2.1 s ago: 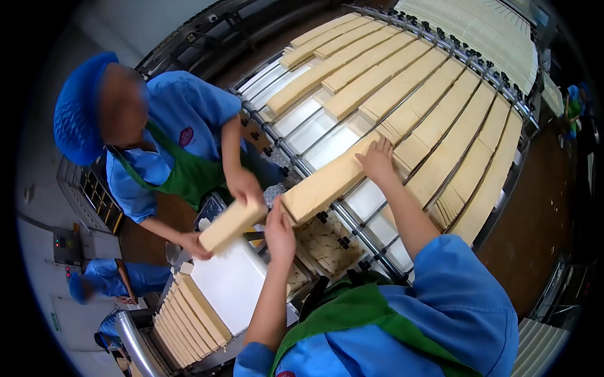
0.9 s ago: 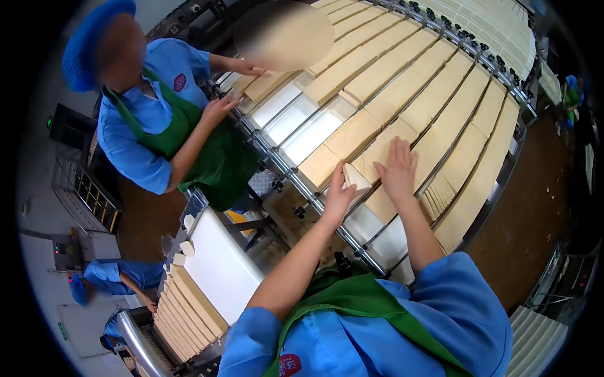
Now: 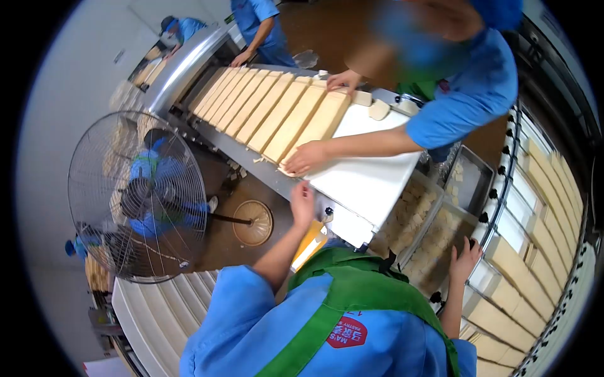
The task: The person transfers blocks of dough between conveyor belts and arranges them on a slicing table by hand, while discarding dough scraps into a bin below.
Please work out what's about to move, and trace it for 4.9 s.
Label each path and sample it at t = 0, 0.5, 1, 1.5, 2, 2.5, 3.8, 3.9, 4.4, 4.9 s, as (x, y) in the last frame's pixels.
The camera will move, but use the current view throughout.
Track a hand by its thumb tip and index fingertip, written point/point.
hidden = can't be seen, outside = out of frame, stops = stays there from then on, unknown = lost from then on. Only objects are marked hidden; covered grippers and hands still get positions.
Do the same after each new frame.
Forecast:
long dough block: (295, 123) (300, 115) (296, 112) (332, 143) (351, 149) (487, 195) (533, 244) (535, 243) (543, 253) (543, 257)
small dough scrap: hidden hidden hidden hidden hidden hidden (506, 216) (509, 216) (474, 206) hidden
left hand: (309, 190)/(307, 182) (287, 156)/(270, 142) (292, 154)/(273, 135) (289, 162)/(292, 137) (309, 169)/(307, 141) (430, 184)/(441, 146) (501, 217)/(516, 204) (504, 216)/(519, 201) (466, 204)/(479, 186) (355, 234)/(341, 225)
right hand: (456, 250)/(467, 239) (364, 220)/(367, 205) (320, 94)/(321, 77) (392, 139)/(394, 136) (370, 172)/(391, 146) (488, 222)/(516, 205) (534, 253)/(542, 262) (535, 243)/(541, 253) (502, 212)/(511, 202) (495, 214)/(503, 205)

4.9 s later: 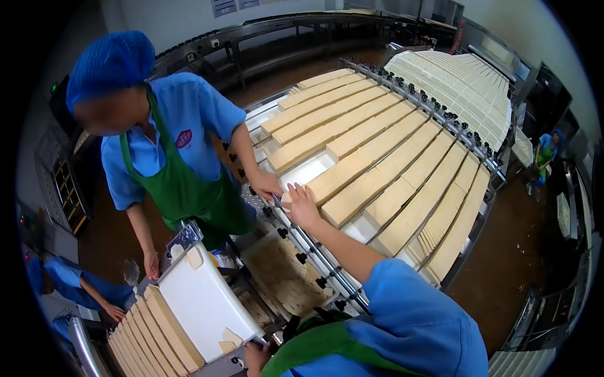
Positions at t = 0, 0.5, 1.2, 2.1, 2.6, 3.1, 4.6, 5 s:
long dough block: (162, 333) (162, 333) (162, 333) (162, 333) (162, 333) (165, 331) (338, 323) (390, 299)
left hand: (267, 343)/(257, 349) (276, 341)/(266, 345) (286, 342)/(281, 339) (277, 345)/(275, 340) (235, 347)/(234, 341) (200, 355)/(185, 359) (293, 347)/(276, 329) (345, 333)/(336, 313)
right hand: (287, 216)/(282, 204) (291, 210)/(289, 203) (261, 342)/(252, 341) unknown

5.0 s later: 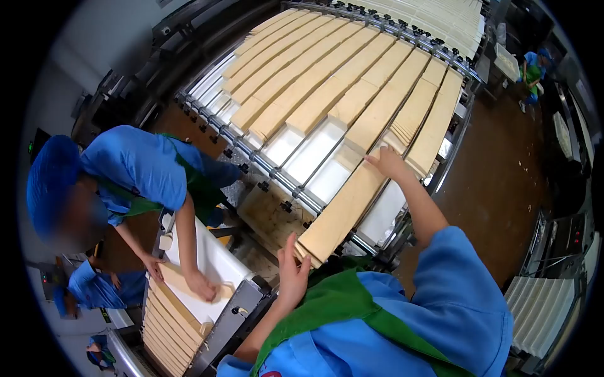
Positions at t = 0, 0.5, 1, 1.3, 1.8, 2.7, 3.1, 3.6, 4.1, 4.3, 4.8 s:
long dough block: (344, 209) (366, 182) (364, 166) (374, 165) stops
long dough block: (178, 306) (178, 306) (178, 306) (178, 306) (181, 301) (186, 285) (197, 286) (253, 263) (366, 250) (374, 237) (406, 205)
small dough scrap: (307, 255) (326, 237) (333, 218) (273, 232) hidden hidden hidden hidden hidden hidden hidden
small dough scrap: hidden hidden hidden hidden hidden hidden hidden hidden (325, 298) (336, 285) (358, 256)
left hand: (308, 256)/(292, 234) (328, 240)/(312, 216) (330, 226)/(316, 198) (266, 240)/(245, 230) (208, 325)/(201, 334) (205, 319)/(189, 318) (206, 308)/(187, 302) (242, 298)/(214, 279) (329, 301)/(313, 277) (337, 286)/(323, 264) (359, 259)/(346, 235)
right hand: (365, 159)/(385, 153) (388, 143)/(404, 128) (344, 215)/(344, 187) (332, 205)/(329, 178) (211, 275)/(198, 259) (170, 260)/(163, 250) (214, 275)/(193, 249) (295, 249)/(286, 208) (388, 192)/(403, 187) (396, 182)/(411, 172) (367, 254)/(376, 222)

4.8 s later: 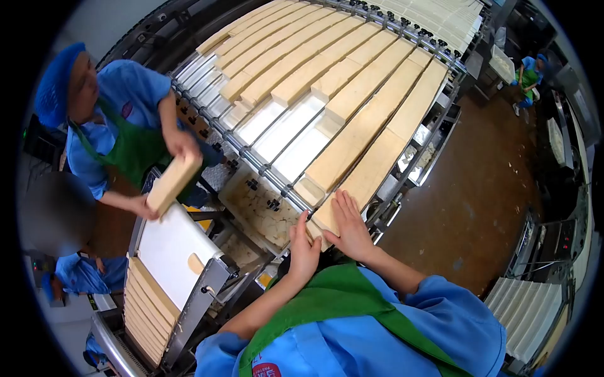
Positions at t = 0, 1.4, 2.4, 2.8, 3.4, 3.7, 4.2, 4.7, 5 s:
long dough block: (363, 181) (334, 177) (334, 177) (334, 177) hidden hidden hidden hidden hidden
long dough block: hidden (150, 292) (150, 292) (150, 292) (146, 288) (147, 287) (154, 272) (165, 253) (172, 209)
left hand: (318, 239)/(304, 212) (234, 273)/(214, 270) (223, 297)/(215, 295) (193, 317)/(188, 319) (176, 304)/(169, 309) (175, 305)/(166, 313) (179, 302)/(164, 300) (178, 283)/(159, 273) (175, 250)/(152, 236)
right hand: (325, 233)/(335, 200) (304, 150)/(315, 129) (287, 140)/(285, 116) (243, 198)/(235, 180) (161, 296)/(151, 294) (139, 269)/(129, 263) (146, 244)/(138, 233) (184, 242)/(169, 216) (203, 195)/(191, 160)

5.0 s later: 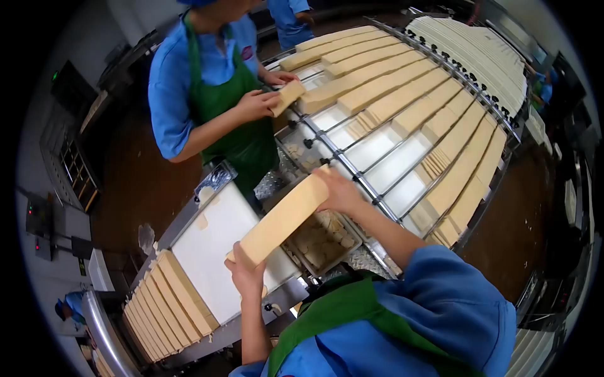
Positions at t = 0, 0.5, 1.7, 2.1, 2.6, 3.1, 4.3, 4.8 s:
long dough block: (281, 220) (390, 167) (420, 140) stops
long dough block: (188, 291) (188, 291) (188, 291) (202, 275) (206, 274) (244, 257) (370, 146) (363, 149)
left hand: (263, 264)/(235, 244) (358, 195)/(356, 170) (238, 319)/(227, 323) (222, 309)/(210, 316) (224, 307)/(205, 314) (239, 302)/(214, 294) (343, 167)/(339, 144) (332, 168)/(322, 145)
right hand: (319, 211)/(315, 171) (392, 156)/(409, 141) (318, 207)/(313, 195) (223, 263)/(210, 250) (178, 256)/(170, 247) (252, 235)/(251, 208) (380, 134)/(398, 121) (399, 125)/(402, 125)

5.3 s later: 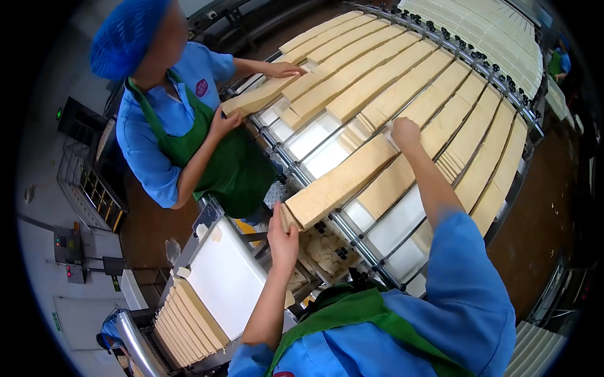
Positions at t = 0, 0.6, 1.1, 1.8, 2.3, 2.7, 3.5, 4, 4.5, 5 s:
long dough block: (340, 182) (368, 160) stops
long dough block: (202, 311) (202, 311) (202, 311) (202, 311) (199, 309) (202, 306) (235, 296) (271, 287) (364, 257) (397, 222)
small dough scrap: (288, 218) (313, 208) (289, 263) hidden hidden hidden hidden hidden hidden hidden
left hand: (290, 224)/(277, 201) (318, 216)/(305, 195) (289, 288)/(286, 280) (251, 337)/(251, 332) (225, 331)/(214, 336) (225, 332)/(216, 335) (237, 324)/(217, 317) (260, 319)/(234, 305) (320, 304)/(300, 282) (359, 274)/(345, 248)
right hand: (394, 129)/(396, 128) (309, 203)/(310, 174) (324, 206)/(316, 199) (335, 188)/(323, 180) (264, 226)/(253, 213) (188, 290)/(177, 282) (238, 286)/(224, 260) (302, 279)/(289, 246) (399, 205)/(414, 193) (431, 176)/(443, 172)

